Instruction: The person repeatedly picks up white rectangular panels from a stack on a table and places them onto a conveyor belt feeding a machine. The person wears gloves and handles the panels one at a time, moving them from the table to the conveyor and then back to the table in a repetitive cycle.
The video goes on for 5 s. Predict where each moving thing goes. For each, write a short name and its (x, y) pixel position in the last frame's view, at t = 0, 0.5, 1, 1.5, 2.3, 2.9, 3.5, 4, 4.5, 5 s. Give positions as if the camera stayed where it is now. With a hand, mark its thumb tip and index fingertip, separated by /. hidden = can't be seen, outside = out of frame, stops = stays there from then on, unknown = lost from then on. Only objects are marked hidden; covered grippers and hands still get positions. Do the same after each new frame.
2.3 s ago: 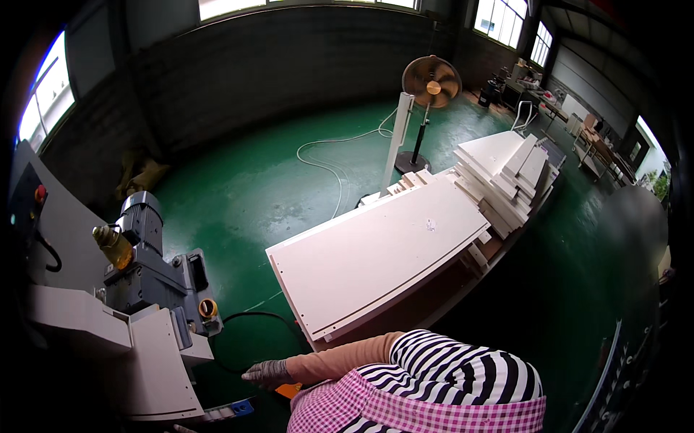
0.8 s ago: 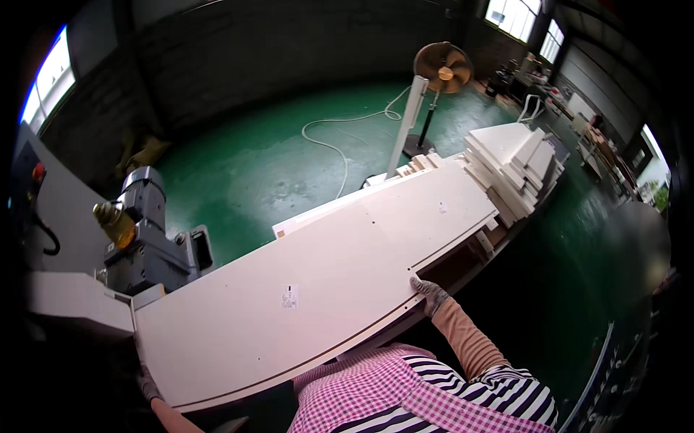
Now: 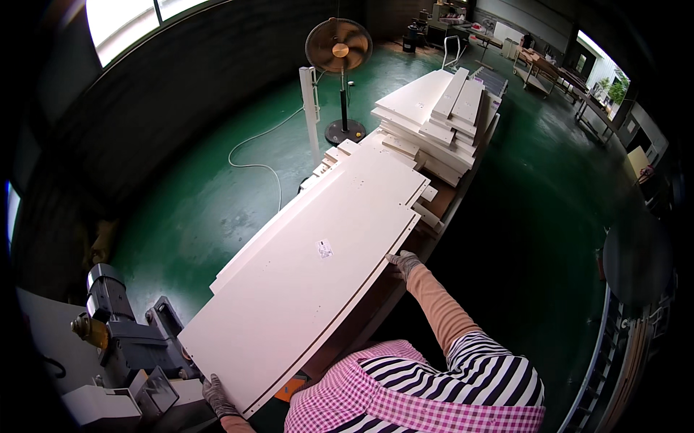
long white grooved panel: (304, 281) (325, 235) (327, 231) stops
square white panel: hidden hidden hidden hidden hidden hidden outside outside outside (257, 359)
left hand: (211, 374)/(213, 373) (239, 327)/(231, 330) (244, 321)/(234, 322) (277, 374)/(272, 370) outside outside outside outside outside (267, 423)/(265, 412)
right hand: (386, 257)/(400, 252) (376, 231)/(395, 229) (381, 225)/(392, 228) (382, 305)/(384, 306) (329, 357)/(332, 357) (317, 377)/(320, 377) (315, 393)/(311, 387) (280, 421)/(277, 411) (252, 415)/(251, 412) (332, 336)/(320, 332)

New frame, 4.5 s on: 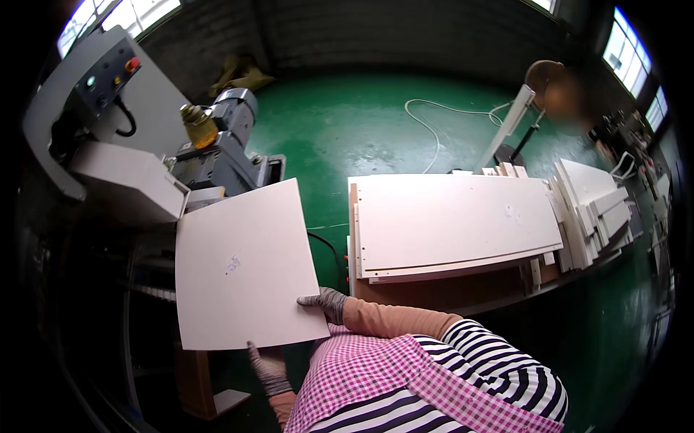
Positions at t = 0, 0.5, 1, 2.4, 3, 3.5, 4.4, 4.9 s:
square white panel: (244, 268) (404, 253) (470, 236) (472, 218) (479, 222) stops
white drilled panel with groove: hidden hidden hidden (77, 282) (77, 282) (77, 282) (122, 282) (147, 285)
left hand: (248, 343)/(260, 330) (301, 316)/(306, 306) (408, 296)/(411, 301) (373, 296)/(374, 292) (192, 335)/(196, 325) (164, 338)/(162, 335) (134, 338)/(140, 344) (169, 345)/(160, 342)
right hand: (300, 300)/(295, 297) (432, 292)/(420, 283) (501, 263)/(512, 259) (510, 260)/(522, 251) (403, 247)/(400, 241) (366, 252)/(364, 245) (329, 274)/(328, 268) (319, 287)/(318, 281)

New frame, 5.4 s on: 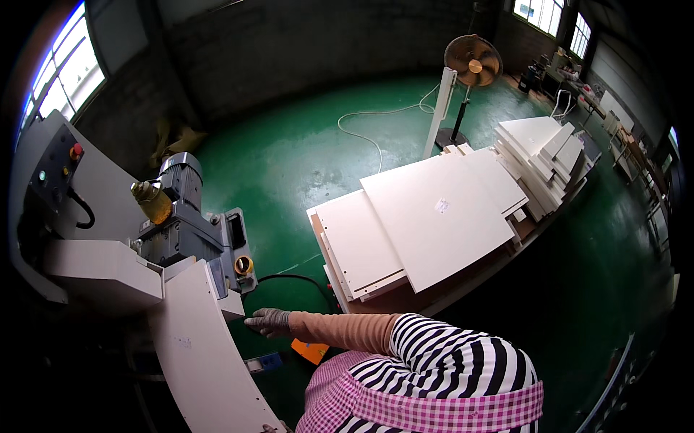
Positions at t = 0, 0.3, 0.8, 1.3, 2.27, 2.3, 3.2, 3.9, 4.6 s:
white drilled panel with groove: (204, 363) (244, 342) (408, 250) (459, 227) (439, 214) (437, 213) (426, 213) stops
left hand: (268, 425)/(275, 420) (289, 371)/(292, 366) (372, 300)/(370, 296) (371, 293)/(361, 290) (393, 270)/(380, 264) (394, 272)/(382, 265) (259, 362)/(249, 358) (252, 340)/(233, 340) (251, 342)/(231, 342)
right hand: (246, 322)/(251, 325) (265, 331)/(263, 332) (415, 275)/(406, 272) (457, 266)/(459, 270) (464, 233)/(470, 219) (464, 233)/(469, 218) (399, 257)/(396, 254) (379, 282)/(375, 278) (353, 301)/(350, 299)

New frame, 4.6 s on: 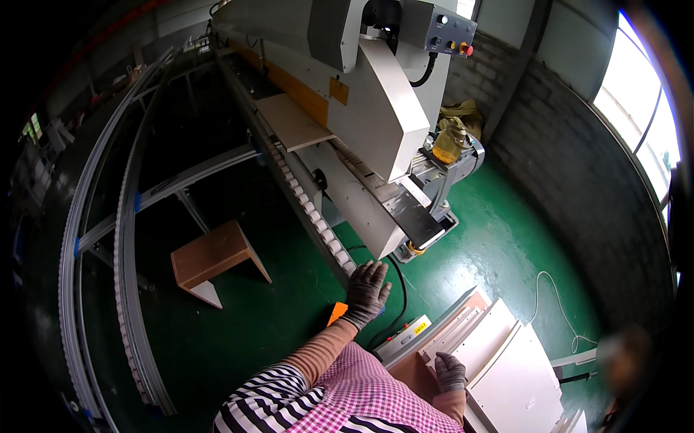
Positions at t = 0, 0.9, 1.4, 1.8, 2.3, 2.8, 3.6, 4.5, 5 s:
plain white rectangular panel: (293, 121) (293, 121) (293, 121) (341, 202) (405, 215) (526, 358) (550, 415) (526, 391) (525, 389)
left hand: (389, 284)/(385, 265) (340, 288)/(327, 266) (288, 289)/(269, 271) (310, 275)/(293, 255) (341, 216)/(315, 203) (382, 248)/(374, 254) (468, 368)/(481, 352) (430, 372)/(436, 363) (366, 306)/(368, 299)
right hand: (438, 359)/(438, 356) (407, 276)/(401, 275) (405, 251)/(390, 255) (406, 270)/(398, 269) (419, 285)/(413, 282) (482, 401)/(474, 386) (504, 421)/(515, 423) (501, 408)/(514, 407) (486, 386)/(498, 379)

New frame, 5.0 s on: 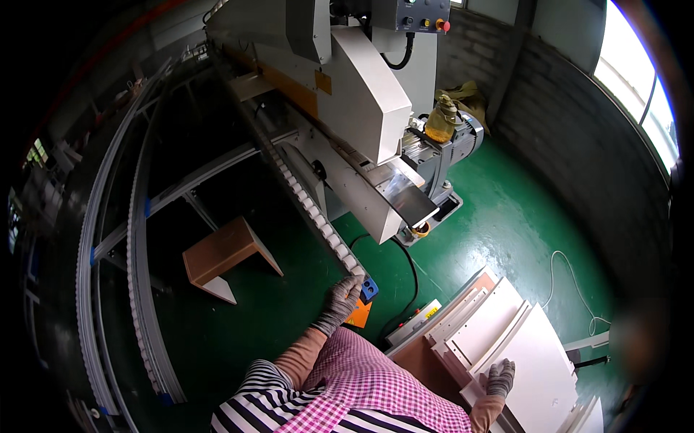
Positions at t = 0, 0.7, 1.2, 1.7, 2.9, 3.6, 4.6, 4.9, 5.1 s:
white panel with corner holes: (249, 87) (249, 87) (249, 87) (249, 87) (249, 87) (406, 205) (536, 381) (542, 385) (537, 376)
left hand: (360, 286)/(362, 278) (362, 268)/(355, 248) (355, 271)/(345, 249) (333, 278)/(319, 257) (285, 263)/(270, 245) (305, 195)/(297, 173) (478, 318)/(480, 308) (492, 348)/(499, 334) (497, 354)/(500, 338)
right hand: (493, 369)/(506, 361) (466, 344)/(468, 339) (446, 336)/(445, 331) (427, 313)/(423, 309) (379, 216)/(368, 223) (424, 282)/(416, 277) (522, 410)/(528, 412) (528, 417)/(539, 418) (531, 417)/(542, 418)

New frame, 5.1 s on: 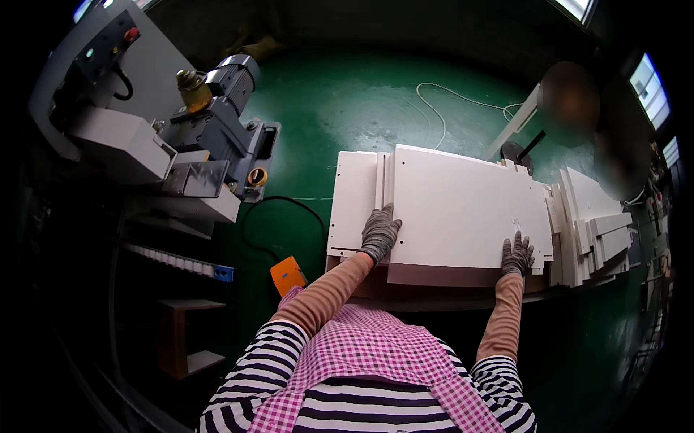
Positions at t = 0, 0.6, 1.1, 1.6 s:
left hand: (399, 222)/(390, 205) (370, 291)/(374, 285) (245, 248)/(241, 236) (224, 239)/(222, 239)
right hand: (508, 242)/(521, 235) (502, 233)/(517, 228) (454, 218)/(466, 205) (466, 218)/(476, 207)

